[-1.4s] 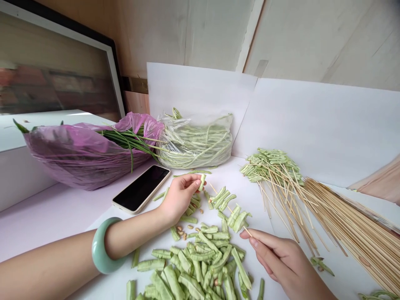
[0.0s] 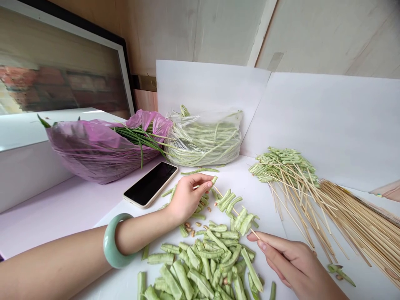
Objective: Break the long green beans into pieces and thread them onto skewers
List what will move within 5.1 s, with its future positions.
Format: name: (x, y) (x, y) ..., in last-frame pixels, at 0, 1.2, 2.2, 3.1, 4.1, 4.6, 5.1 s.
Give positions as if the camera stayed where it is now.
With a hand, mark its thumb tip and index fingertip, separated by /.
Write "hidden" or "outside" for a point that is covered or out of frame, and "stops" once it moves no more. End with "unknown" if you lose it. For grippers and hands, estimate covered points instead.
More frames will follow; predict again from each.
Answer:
bamboo skewer loaded with bean pieces: (237, 213) (236, 210) (233, 199) (269, 179) hidden hidden hidden
green bean piece: (214, 181) (218, 192) (210, 171) (258, 141) hidden hidden hidden
left hand: (216, 182)/(218, 181) (219, 185)/(212, 178) (232, 206)/(227, 195) (220, 181)/(222, 186) (220, 187)/(220, 189) (222, 189)/(220, 192) (227, 208)/(229, 206)
right hand: (257, 242)/(255, 258) (260, 236)/(260, 252) (264, 236)/(260, 243) (297, 213)/(290, 212) (354, 232)/(363, 239) (373, 229)/(383, 237) outside

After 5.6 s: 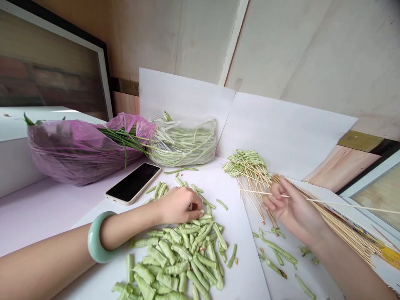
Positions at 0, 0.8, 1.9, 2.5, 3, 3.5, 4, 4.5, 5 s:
bamboo skewer: (311, 200) (262, 230) (258, 252) (249, 239) (249, 244) (278, 227) (276, 222) (267, 222) (267, 224)
short green bean piece: hidden (206, 199) (212, 216) (210, 210) (221, 222) (238, 201) (240, 199) (233, 203) (233, 203)
green bean piece: hidden hidden hidden hidden hidden hidden (207, 198) (199, 183) (198, 183)
left hand: (202, 214)/(201, 217) (212, 197)/(210, 200) (213, 228)/(212, 217) (208, 216)/(213, 209) (221, 228)/(222, 220) (210, 221)/(213, 220) (210, 201)/(208, 199) (201, 183)/(201, 185) (202, 183)/(200, 184)
right hand: (279, 174)/(281, 198) (231, 213)/(222, 215) (229, 237)/(230, 234) (233, 234)/(237, 237) (237, 240)/(250, 252) (258, 210)/(264, 219) (256, 208)/(263, 216) (248, 210)/(251, 213) (246, 212)/(250, 215)

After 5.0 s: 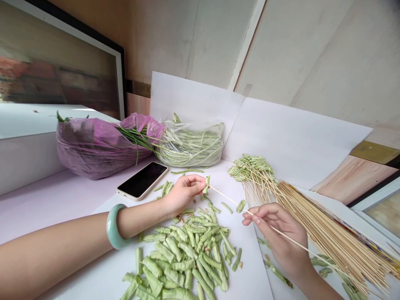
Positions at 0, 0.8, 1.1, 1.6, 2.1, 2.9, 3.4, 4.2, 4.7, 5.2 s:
short green bean piece: (241, 206) (235, 212) (236, 213) (244, 204) (245, 204) (240, 203) (241, 203) (240, 204) stops
green bean piece: (206, 184) (215, 199) (224, 207) (233, 200) (234, 199) (230, 199) (231, 199) (230, 200) stops
left hand: (210, 184)/(208, 185) (216, 206)/(214, 199) (216, 210)/(219, 202) (202, 210)/(224, 220) (209, 193)/(210, 192) (211, 187)/(209, 185) (209, 185)/(208, 183) (210, 186)/(208, 187) (213, 193)/(211, 195) (210, 194)/(210, 190)
right hand: (254, 215)/(257, 219) (248, 222)/(254, 229) (249, 222)/(254, 229) (261, 212)/(262, 217) (261, 210)/(263, 215) (253, 212)/(257, 216) (254, 213)/(259, 217) (253, 214)/(258, 218) stops

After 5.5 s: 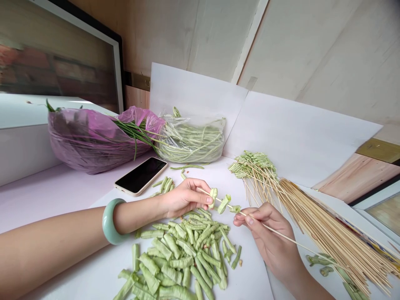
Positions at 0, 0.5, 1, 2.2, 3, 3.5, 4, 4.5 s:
bamboo skewer: (269, 227) (271, 226) (278, 222) (270, 227) (272, 228) (273, 226) (273, 230) (270, 234)
short green bean piece: (235, 209) (238, 205) (243, 200) (241, 208) (242, 208) (242, 207) (241, 209) (239, 211)
green bean piece: (224, 203) (228, 199) (232, 195) (230, 203) stops
plump green bean piece: (212, 197) (221, 197) (226, 192) (224, 199) stops
left hand: (214, 200)/(211, 194) (216, 202)/(217, 195) (205, 207)/(223, 213) (212, 183)/(212, 180) (211, 187)/(210, 180) (211, 188)/(208, 181) (209, 188)/(200, 176) (210, 188)/(199, 178)
right hand: (248, 216)/(254, 222) (252, 213)/(258, 220) (254, 207)/(261, 212) (257, 220)/(262, 226) (258, 220)/(263, 229) (256, 217)/(262, 225) (255, 218)/(263, 229) (254, 222)/(261, 232)

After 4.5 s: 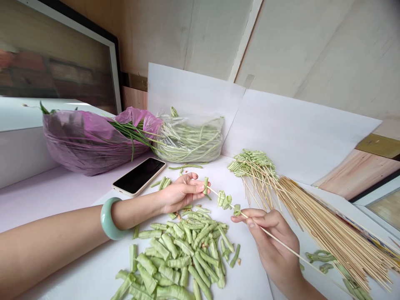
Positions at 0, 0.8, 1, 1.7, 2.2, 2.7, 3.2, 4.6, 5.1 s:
bamboo skewer: (267, 232) (265, 230) (273, 223) (279, 219) (276, 221) (275, 220) (275, 220) (284, 214) (277, 216)
short green bean piece: (237, 210) (234, 210) (241, 205) (246, 201) (244, 204) (244, 203) (244, 203) (253, 195) (247, 198)
green bean piece: (227, 203) (224, 203) (231, 200) (236, 195) (233, 198) (233, 197) (234, 197) (242, 188) (236, 192)
plump green bean piece: (221, 198) (218, 201) (224, 196) (229, 192) (227, 195) (227, 194) (227, 194) (235, 184) (230, 189)
slim green bean piece: (206, 186) (210, 196) (217, 191) (222, 188) (220, 191) (220, 190) (220, 190) (229, 180) (223, 184)
green bean piece: hidden hidden hidden hidden (202, 184) (205, 184) (205, 182) (224, 178) (218, 183)
left hand: (207, 188)/(196, 178) (214, 199)/(208, 179) (214, 193)/(207, 171) (181, 204)/(184, 202) (209, 179)/(205, 180) (212, 185)/(209, 183) (212, 184)/(205, 184) (203, 174)/(201, 169) (182, 188)/(192, 188)
right hand: (252, 221)/(258, 230) (248, 218)/(254, 226) (256, 212)/(262, 220) (261, 208)/(266, 215) (259, 210)/(265, 218) (257, 209)/(262, 217) (258, 209)/(263, 218) (265, 204)/(273, 212) (259, 205)/(265, 213)

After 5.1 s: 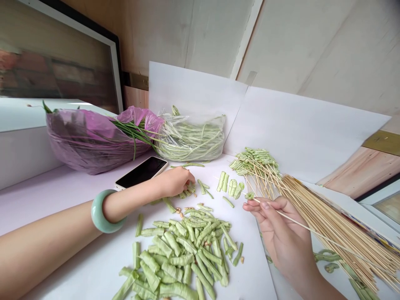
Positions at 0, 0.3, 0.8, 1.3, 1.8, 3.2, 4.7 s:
bamboo skewer: (281, 214) (281, 214) (278, 216) (277, 216) (274, 219) (214, 186) (214, 189)
short green bean piece: (250, 196) (249, 196) (247, 198) (246, 200) (243, 202) (204, 173) (211, 183)
green bean piece: (239, 190) (238, 190) (236, 193) (235, 194) (233, 197) (199, 167) (206, 175)
plump green bean piece: (233, 187) (232, 187) (229, 190) (228, 191) (226, 194) (196, 163) (203, 170)
slim green bean piece: (226, 182) (225, 183) (222, 186) (222, 186) (218, 190) (193, 159) (200, 165)
green bean piece: (221, 181) (220, 182) (218, 184) (217, 185) (214, 187) (191, 156) (197, 163)
green bean piece: hidden (199, 178) (208, 178) (206, 178) (210, 183) (189, 153) (195, 161)
left hand: (183, 186)/(194, 187) (198, 184)/(200, 184) (210, 182)/(210, 180) (210, 184)/(208, 179) (214, 192)/(210, 185) (188, 152)/(189, 153) (207, 170)/(200, 164)
right hand: (262, 203)/(269, 211) (261, 203)/(269, 211) (260, 205)/(267, 211) (260, 207)/(266, 213) (257, 209)/(261, 217) (235, 211)/(229, 205) (230, 215)/(223, 222)

